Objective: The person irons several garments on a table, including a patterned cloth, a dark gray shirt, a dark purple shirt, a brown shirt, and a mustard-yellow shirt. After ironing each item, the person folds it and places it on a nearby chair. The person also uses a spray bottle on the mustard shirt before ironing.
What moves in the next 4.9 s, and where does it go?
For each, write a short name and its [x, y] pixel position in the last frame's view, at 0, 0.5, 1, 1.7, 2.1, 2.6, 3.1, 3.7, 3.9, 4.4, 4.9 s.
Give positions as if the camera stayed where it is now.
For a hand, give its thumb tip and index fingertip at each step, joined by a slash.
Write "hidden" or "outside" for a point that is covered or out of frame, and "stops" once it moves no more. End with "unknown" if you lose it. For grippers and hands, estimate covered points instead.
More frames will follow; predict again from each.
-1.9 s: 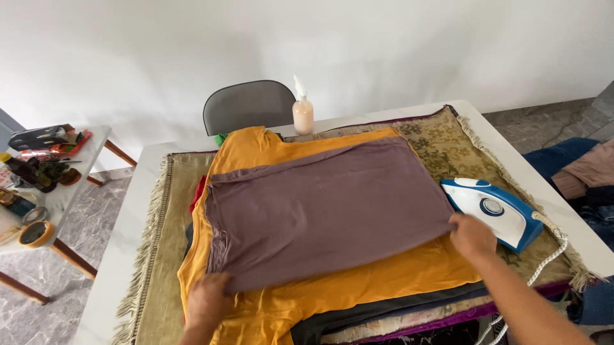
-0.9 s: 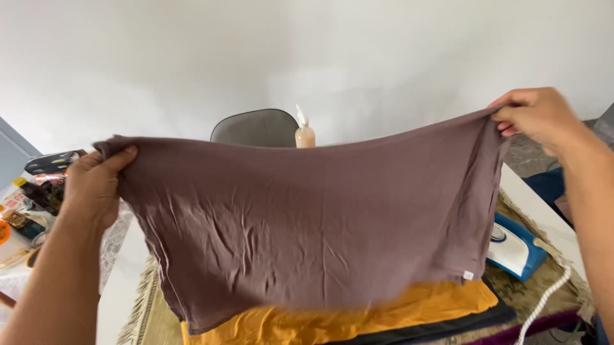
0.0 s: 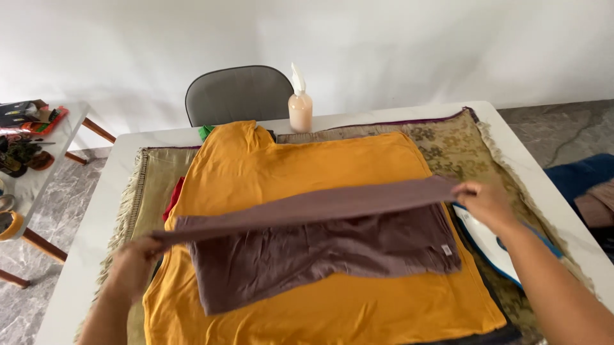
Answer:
mauve-brown shirt: [317, 235] [314, 246] [321, 249] [296, 239] [288, 224] [268, 132] [283, 247] [295, 238] [293, 238] [184, 273] outside
left hand: [156, 247]/[164, 242] [244, 277]/[235, 270] [317, 267]/[324, 277] [243, 204]/[281, 189] [216, 129]/[231, 138] [224, 100]/[218, 76] [263, 314]/[267, 306] [254, 220]/[235, 213] [268, 240]/[245, 246] [159, 295]/[167, 284] outside
right hand: [459, 200]/[452, 194] [422, 242]/[413, 231] [308, 226]/[307, 209] [308, 146]/[297, 151] [335, 110]/[328, 115] [326, 87]/[318, 72] [356, 282]/[352, 281] [325, 206]/[336, 204] [318, 226]/[333, 223] [214, 228]/[217, 199] outside

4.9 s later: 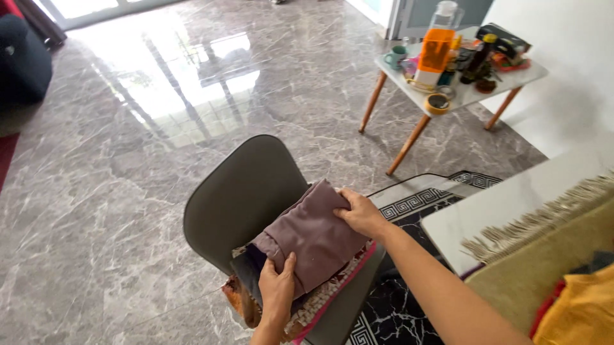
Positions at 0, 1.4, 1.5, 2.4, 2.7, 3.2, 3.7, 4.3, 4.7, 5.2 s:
mauve-brown shirt: [309, 238] hidden hidden hidden hidden [338, 225] [338, 225] hidden hidden hidden
left hand: [292, 254]/[287, 251] outside outside outside [525, 315]/[504, 283] [506, 308]/[483, 290] [501, 292]/[489, 286] [503, 297]/[505, 287] outside outside
right hand: [335, 211]/[337, 194] outside outside outside outside outside outside outside outside outside

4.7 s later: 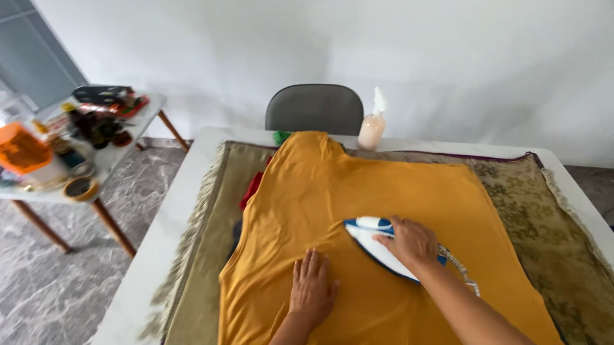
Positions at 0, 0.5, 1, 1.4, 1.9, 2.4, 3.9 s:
blue and white iron: [391, 247] [399, 188] [409, 194] stops
peach spray bottle with white nozzle: [372, 126] [372, 126] [373, 130] [370, 121] [368, 276] [429, 324] [388, 133]
left hand: [337, 282]/[325, 256] [344, 225]/[330, 204] [310, 202]/[298, 184] [299, 203]/[297, 186] [254, 217]/[254, 215] [243, 227]/[250, 223] [348, 173]/[348, 171]
right hand: [375, 241]/[394, 226] [383, 188]/[397, 177] [367, 124]/[392, 112] [375, 91]/[374, 92] [340, 249]/[340, 234] [395, 276]/[398, 265] [384, 109]/[391, 105]

